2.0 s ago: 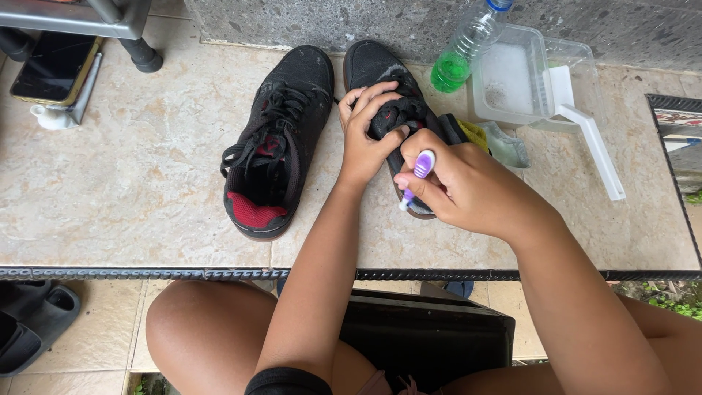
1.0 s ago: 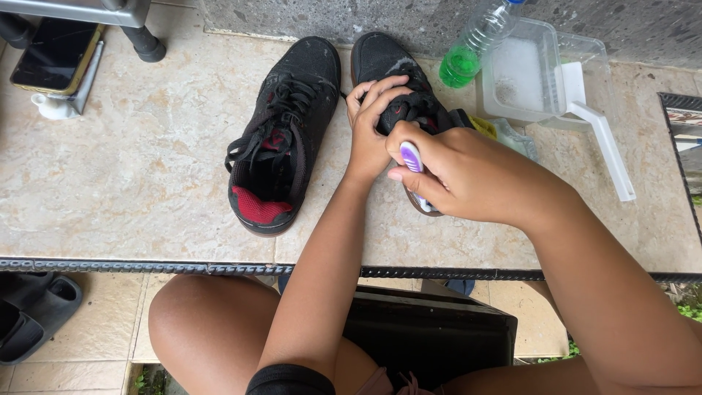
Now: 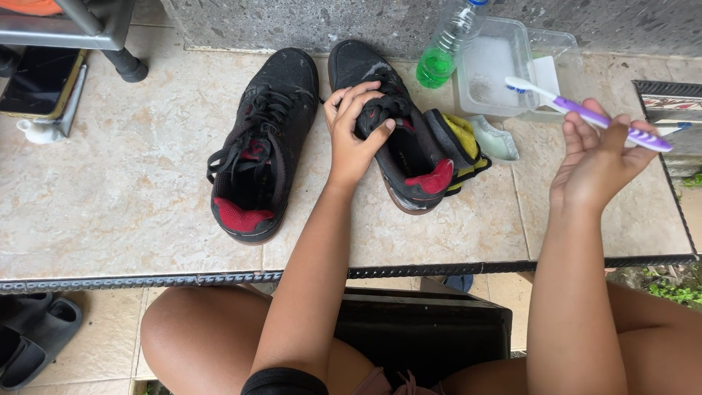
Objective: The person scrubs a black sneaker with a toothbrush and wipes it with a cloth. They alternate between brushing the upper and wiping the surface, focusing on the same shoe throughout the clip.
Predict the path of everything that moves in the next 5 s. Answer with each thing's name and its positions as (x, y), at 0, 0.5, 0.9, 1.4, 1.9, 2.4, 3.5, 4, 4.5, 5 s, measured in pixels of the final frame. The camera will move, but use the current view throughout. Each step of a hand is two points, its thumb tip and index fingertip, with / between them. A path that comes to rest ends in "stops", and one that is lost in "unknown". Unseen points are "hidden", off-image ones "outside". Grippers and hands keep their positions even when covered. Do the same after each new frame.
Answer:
black sneaker with red lining: (386, 123) (385, 124) (384, 125) (380, 133) (386, 153) (383, 155) (376, 169) (363, 164) (372, 169) (354, 161)
purple and white toothbrush: (587, 114) (519, 104) (539, 120) (480, 189) (464, 194) (466, 189) (499, 185) (528, 208) stops
yellow and gray cloth: (458, 145) (458, 145) (458, 145) (458, 145) (458, 145) (458, 145) (458, 145) (423, 176) (414, 145) (416, 164)
left hand: (392, 122)/(385, 102) (393, 123)/(383, 98) (390, 125)/(381, 104) (386, 128)/(372, 101) (371, 177)/(383, 154) (414, 207)/(423, 178) (383, 227)/(378, 223) (363, 223)/(358, 238) (361, 218)/(342, 239) (332, 229)/(324, 242)
right hand: (619, 116)/(630, 124) (520, 101)/(540, 105) (561, 130)/(577, 138) (516, 177)/(520, 172) (482, 183)/(491, 177) (495, 176)/(496, 159) (499, 180)/(519, 161) (449, 183)/(445, 176) (395, 146)/(397, 117) (433, 153)/(426, 151)

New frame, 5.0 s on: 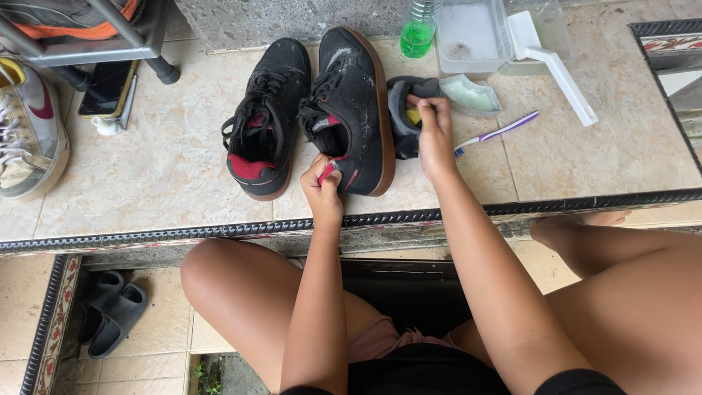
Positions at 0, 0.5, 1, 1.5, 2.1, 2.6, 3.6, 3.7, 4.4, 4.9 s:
black sneaker with red lining: (351, 110) (359, 112) (403, 82) (411, 43) (393, 40) (384, 40) (403, 82) (401, 73) (391, 67) (390, 57)
yellow and gray cloth: (410, 113) (413, 128) (463, 133) (453, 96) (446, 89) (444, 84) (481, 59) (458, 65) (421, 147) (514, 29)
left hand: (338, 172)/(332, 186) (364, 165)/(357, 179) (395, 79)/(403, 105) (347, 13)/(377, 7) outside/(354, 14) (342, 9)/outside (371, 48)/(376, 81) (356, 59)/(375, 67) (344, 34)/(376, 50) (343, 22)/(375, 28)
right hand: (425, 100)/(419, 102) (415, 140)/(410, 133) (504, 107)/(491, 99) (444, 111)/(439, 128) (390, 118)/(402, 70) (386, 115)/(387, 58) outside outside (448, 15)/(425, 11) (577, 14)/outside

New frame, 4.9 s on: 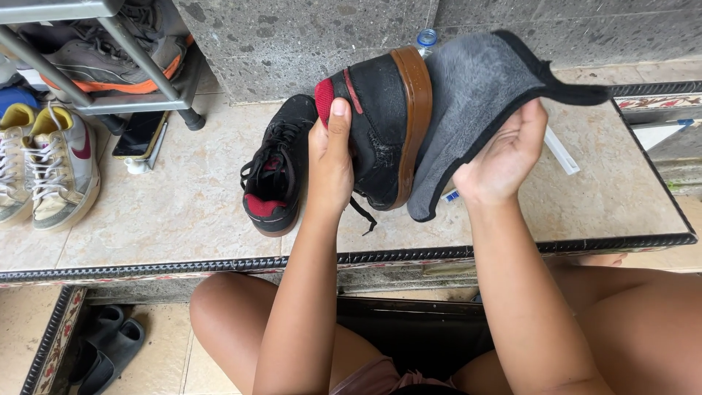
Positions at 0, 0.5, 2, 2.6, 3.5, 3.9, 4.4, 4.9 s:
black sneaker with red lining: (378, 126) (382, 128) (363, 125) (364, 125) (381, 193) (387, 197) (408, 157) (397, 131)
yellow and gray cloth: (483, 104) (422, 123) (439, 177) (416, 216) (433, 212) (429, 211) (438, 229) (442, 223)
left hand: (340, 100)/(367, 103) (352, 99)/(378, 104) (317, 88)/(342, 70) (321, 73)/(338, 53) (395, 154)/(365, 125) (398, 155)/(377, 161) (374, 102)/(376, 120) (360, 135)/(380, 136)
right hand: (531, 95)/(504, 67) (432, 93)/(446, 58) (446, 138)/(454, 136) (401, 200)/(404, 189) (432, 191)/(431, 172) (428, 194)/(436, 187) (517, 192)/(467, 172) (463, 195)/(438, 174)

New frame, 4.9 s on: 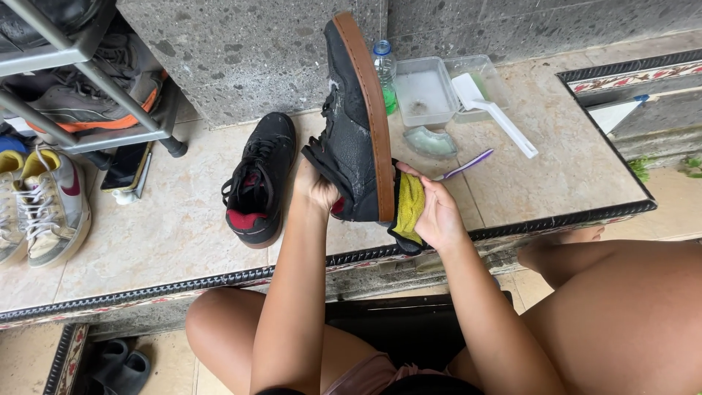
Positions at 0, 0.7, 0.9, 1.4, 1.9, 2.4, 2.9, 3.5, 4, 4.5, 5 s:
black sneaker with red lining: (356, 126) (351, 145) (352, 148) (336, 172) (328, 193) (336, 200) (329, 198) (320, 201) (317, 203) (333, 201) (331, 203)
yellow and gray cloth: (408, 206) (395, 204) (397, 205) (393, 205) (386, 203) (393, 214) (389, 208) (392, 215) (380, 216) (391, 216) (384, 218)
left hand: (323, 134)/(342, 133) (312, 138)/(311, 146) (317, 141)/(313, 153) (309, 159)/(309, 174) (326, 240)/(306, 211) (335, 247)/(310, 248) (351, 247)/(316, 239) (345, 244)/(303, 242) (311, 246)/(292, 246) (336, 249)/(304, 240) (324, 250)/(299, 237)
right hand: (421, 177)/(400, 162) (397, 198)/(416, 154) (407, 182)/(425, 164) (404, 256)/(410, 232) (395, 228)/(398, 221) (405, 241)/(407, 237) (402, 226)/(408, 231) (413, 218)/(416, 227) (372, 234)/(366, 227) (373, 225)/(363, 222) (372, 237)/(362, 232)

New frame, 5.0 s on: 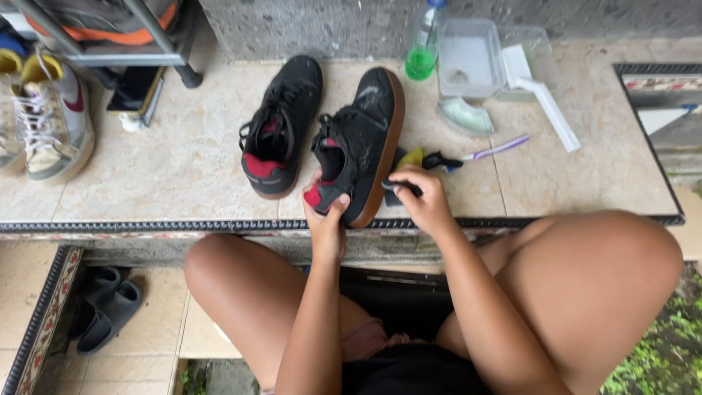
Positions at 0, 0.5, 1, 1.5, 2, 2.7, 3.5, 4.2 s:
black sneaker with red lining: (359, 145) (355, 148) (364, 153) (394, 158) (423, 192) (431, 152) (390, 164) (364, 157)
yellow and gray cloth: (411, 168) (399, 175) (408, 174) (439, 172) (523, 121) (526, 161) (458, 178) (407, 213)
left hand: (344, 192)/(319, 177) (336, 194)/(315, 176) (341, 203)/(321, 183) (351, 215)/(325, 191) (324, 233)/(332, 183) (351, 125)/(352, 113) (367, 148)/(321, 116) (349, 105)/(340, 108)
right hand: (395, 187)/(386, 179) (391, 200)/(368, 192) (396, 193)/(383, 167) (436, 182)/(442, 147) (528, 159)/(524, 130) (487, 191)/(536, 156) (442, 216)/(455, 170) (387, 246)/(381, 233)

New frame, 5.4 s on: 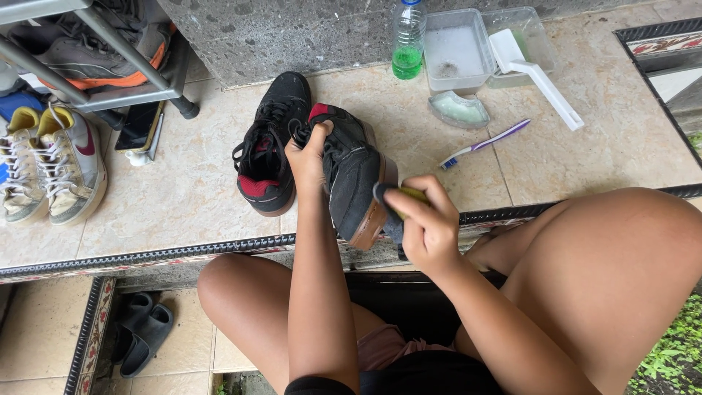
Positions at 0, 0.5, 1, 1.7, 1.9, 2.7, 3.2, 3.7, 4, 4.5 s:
black sneaker with red lining: (353, 170) (359, 178) (357, 188) (354, 182) (357, 187) (359, 193) (355, 184) stops
yellow and gray cloth: (397, 206) (411, 193) (404, 170) (366, 215) (380, 203) (474, 177) (383, 190) (382, 154) (392, 200) (404, 212)
left hand: (334, 121)/(326, 128) (336, 135)/(327, 142) (326, 157)/(321, 154) (333, 158)/(331, 157) (335, 163)/(332, 160) (333, 165)/(332, 163) (332, 157)/(326, 157) (337, 162)/(336, 164) stops
right hand: (421, 197)/(382, 194) (410, 188)/(411, 137) (417, 134)/(453, 93) (367, 203)/(355, 192) (398, 170)/(403, 143) (476, 164)/(461, 146) (361, 202)/(358, 167) (361, 158)/(365, 130) (376, 218)/(372, 201) (418, 189)/(448, 155)

